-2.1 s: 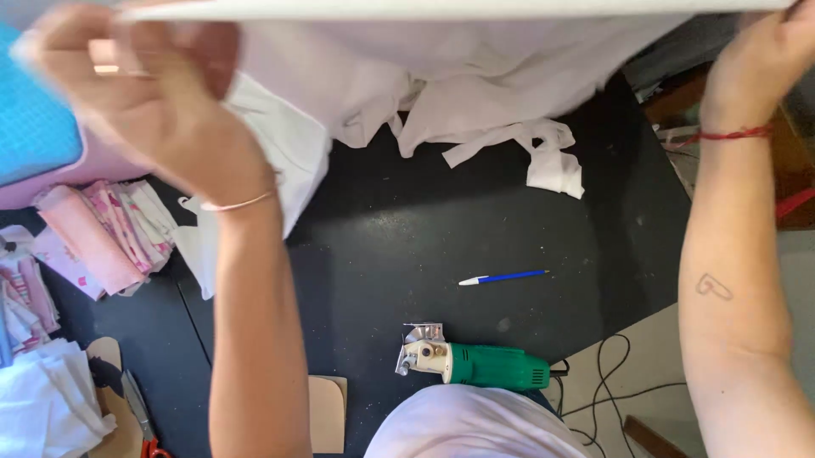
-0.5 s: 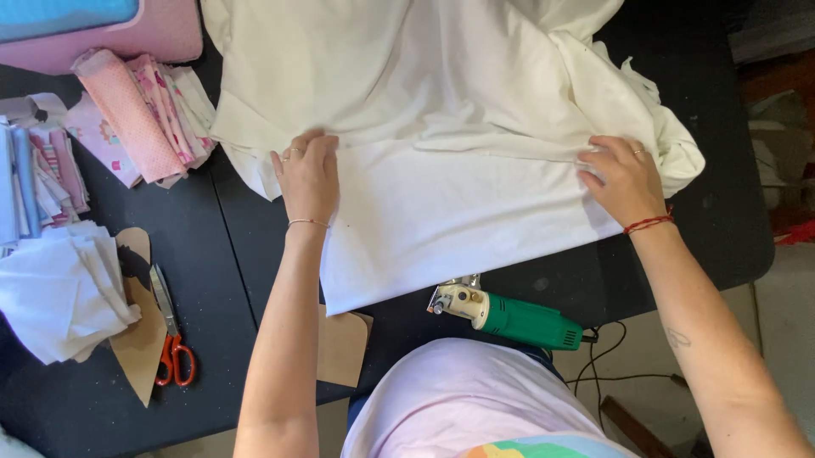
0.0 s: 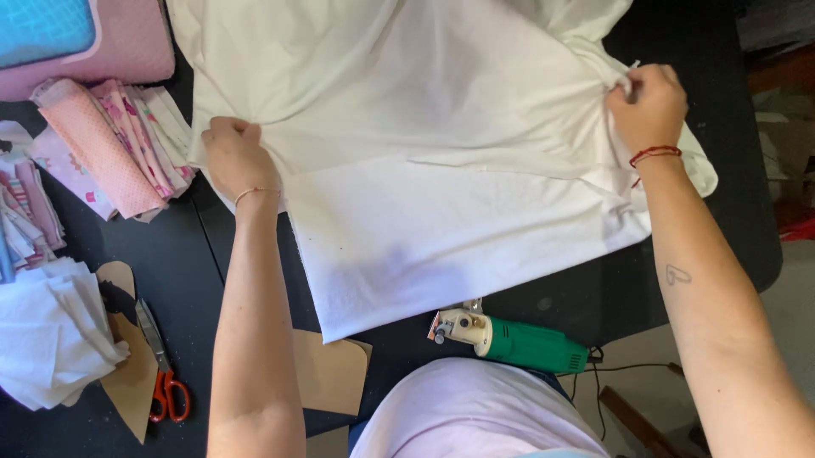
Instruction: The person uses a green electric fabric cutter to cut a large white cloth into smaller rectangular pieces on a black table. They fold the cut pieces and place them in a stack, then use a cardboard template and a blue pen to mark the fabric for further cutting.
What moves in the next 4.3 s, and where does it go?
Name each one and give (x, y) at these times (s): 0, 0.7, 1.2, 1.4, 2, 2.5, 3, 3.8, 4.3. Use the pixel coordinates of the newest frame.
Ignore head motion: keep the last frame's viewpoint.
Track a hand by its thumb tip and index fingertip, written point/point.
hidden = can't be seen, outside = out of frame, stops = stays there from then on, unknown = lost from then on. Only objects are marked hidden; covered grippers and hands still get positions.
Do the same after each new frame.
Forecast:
large white cloth: (433, 146) (435, 146) (440, 142) (454, 143) (449, 147) (456, 142) (448, 136) (460, 147) (449, 144)
left hand: (248, 131)/(245, 133) (297, 187)/(284, 180) (294, 206)/(287, 206) (303, 292)/(292, 294) (275, 236)/(282, 231) (259, 230)/(270, 220) (266, 216)/(280, 201) (322, 326)/(311, 337) (344, 348)/(332, 348)
right hand: (622, 90)/(629, 77) (592, 168)/(585, 170) (654, 140)/(650, 138) (681, 195)/(680, 184) (646, 100)/(642, 98) (645, 96)/(637, 91) (616, 83)/(611, 84) (584, 265)/(588, 252) (583, 275)/(582, 260)

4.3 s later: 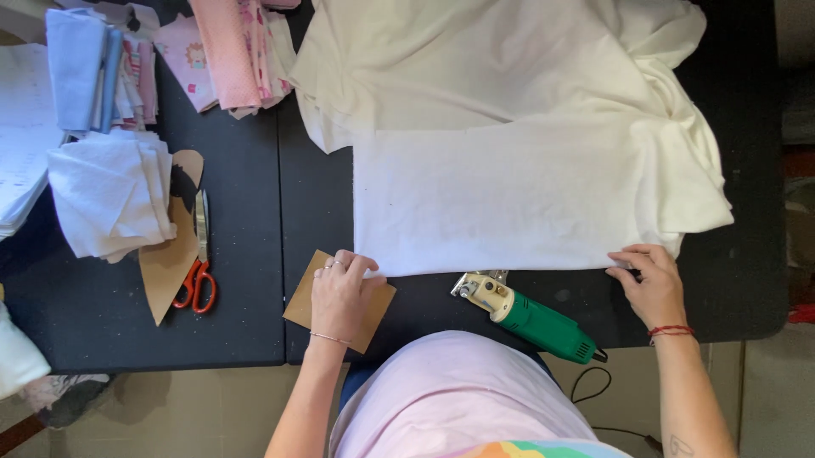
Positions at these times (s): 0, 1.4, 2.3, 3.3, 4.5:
large white cloth: (509, 134) (505, 91) stops
rectangular cardboard template: (318, 299) (318, 299) (356, 288) (398, 164) (293, 193)
blue pen with white cap: (606, 274) (606, 274) (486, 228) (485, 161) (664, 165)
left hand: (380, 274)/(370, 270) (428, 149)/(432, 130) (331, 280)/(319, 279) (370, 168)/(370, 142) (307, 214)/(317, 195)
right hand: (610, 269)/(612, 256) (605, 131)/(615, 114) (469, 239)/(473, 223) (436, 166)/(444, 156) (634, 144)/(623, 135)

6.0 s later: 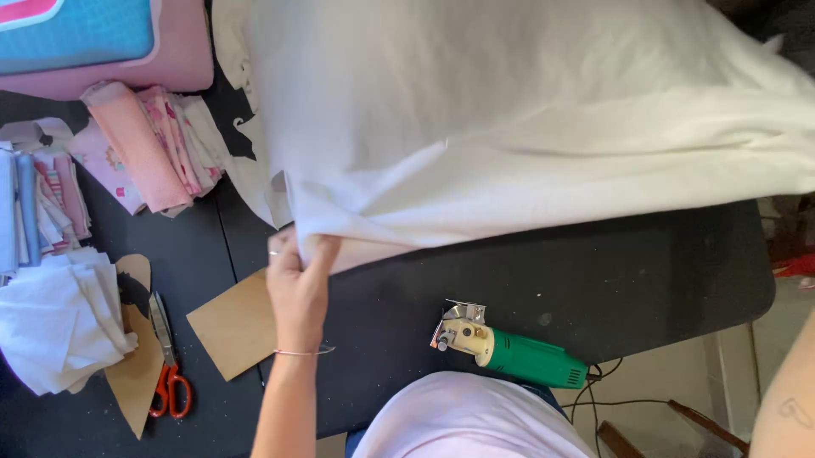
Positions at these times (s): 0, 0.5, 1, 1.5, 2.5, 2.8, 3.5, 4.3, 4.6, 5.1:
large white cloth: (503, 114) (473, 146) (472, 136) (480, 141) (485, 170) (478, 169) (475, 152) (464, 163) (459, 168) (466, 173)
blue pen with white cap: hidden (702, 174) (636, 64) (636, 220) (637, 173) (732, 203) (671, 90) (685, 196) (713, 276) (752, 242)
left hand: (334, 240)/(328, 236) (318, 200)/(289, 192) (263, 123)/(244, 122) (373, 256)/(370, 235) (347, 234)/(336, 220) (349, 306)/(342, 297) (317, 205)/(312, 206) (413, 251)/(394, 216) (350, 336)/(340, 315) (363, 348)/(360, 362)

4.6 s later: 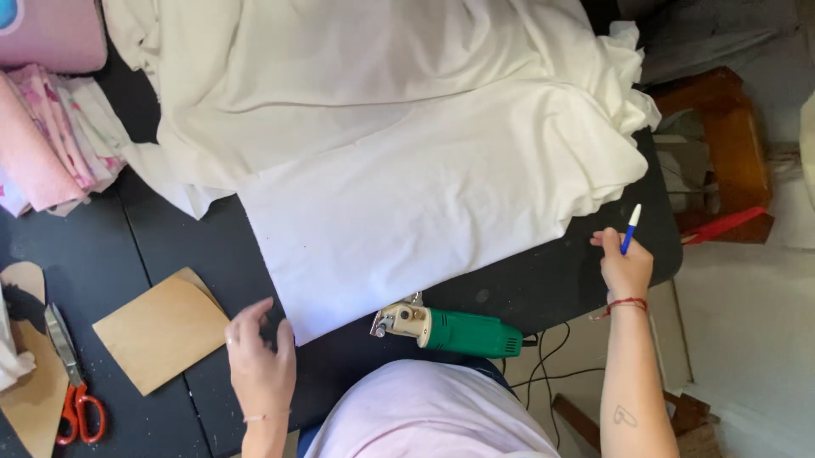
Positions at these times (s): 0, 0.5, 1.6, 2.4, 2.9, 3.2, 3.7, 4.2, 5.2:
large white cloth: (388, 140) (397, 144) (408, 104) (408, 97) (395, 90) (403, 94) stops
rectangular cardboard template: (163, 331) (163, 331) (163, 331) (163, 331) (163, 331) (163, 331) (163, 331) (163, 331) (241, 250)
blue pen with white cap: (629, 234) (660, 201) (641, 90) (624, 65) (492, 104) (510, 114) (511, 102) (428, 147) (318, 232)
left hand: (283, 320)/(271, 300) (300, 332)/(298, 348) (232, 208)/(233, 212) (227, 186)/(220, 175) (374, 184)/(361, 149) (375, 181)/(363, 145) (371, 178)/(360, 144) (341, 194)/(311, 153) (173, 288)/(168, 275)
right hand: (609, 228)/(595, 234) (625, 194)/(628, 206) (619, 101)/(624, 99) (609, 76)/(615, 74) (477, 93)/(468, 104) (501, 125)/(494, 113) (498, 97)/(499, 102) (402, 150)/(403, 127) (285, 235)/(284, 222)

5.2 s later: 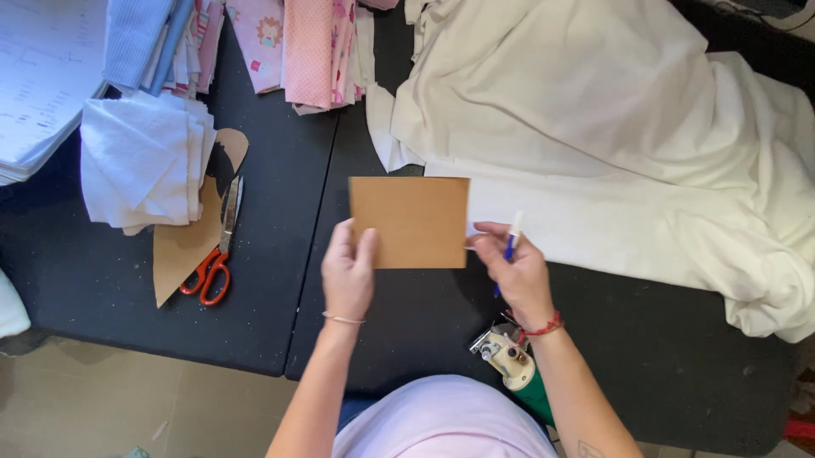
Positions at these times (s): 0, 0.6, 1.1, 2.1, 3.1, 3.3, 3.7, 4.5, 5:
rectangular cardboard template: (409, 223) (479, 209) (473, 208) (477, 210) (477, 205) (474, 202) (466, 208) stops
blue pen with white cap: (508, 252) (550, 221) (543, 221) (403, 172) (443, 181) (440, 184) (465, 125) (578, 189) (537, 274)
left hand: (366, 233)/(365, 218) (459, 228)/(472, 207) (483, 247)/(497, 227) (486, 247)/(495, 234) (486, 252)/(492, 240) (489, 246)/(493, 237) (483, 241)/(495, 227) (480, 233)/(509, 193) (480, 229)/(518, 189)
right hand: (480, 240)/(477, 225) (510, 222)/(524, 215) (506, 220)/(519, 210) (405, 175)/(408, 162) (422, 211)/(421, 204) (423, 209)/(422, 205) (442, 146)/(444, 143) (549, 182)/(550, 176) (527, 257)/(527, 251)

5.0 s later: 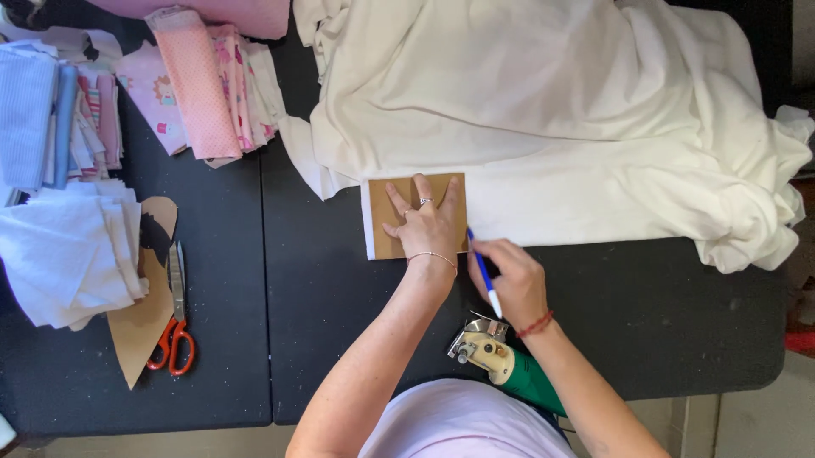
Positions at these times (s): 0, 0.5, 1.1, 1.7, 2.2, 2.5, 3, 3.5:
rectangular cardboard template: (418, 215) (447, 222) (524, 208) (519, 208) (514, 209) stops
blue pen with white cap: (484, 272) (516, 225) (590, 212) (599, 211) (606, 216) (598, 223) (603, 193) (551, 166)
left hand: (427, 235)/(455, 186) (472, 259)/(477, 226) (534, 246)/(549, 218) (533, 248)/(543, 210) (542, 233)/(554, 197) (540, 219)/(562, 183) (542, 236)/(554, 195) (545, 231)/(549, 204)
right hand: (471, 257)/(468, 252) (499, 222)/(498, 235) (555, 214)/(567, 206) (576, 209)/(584, 204) (597, 205)/(601, 193) (585, 216)/(587, 206) (578, 185)/(578, 178) (529, 166)/(528, 169)

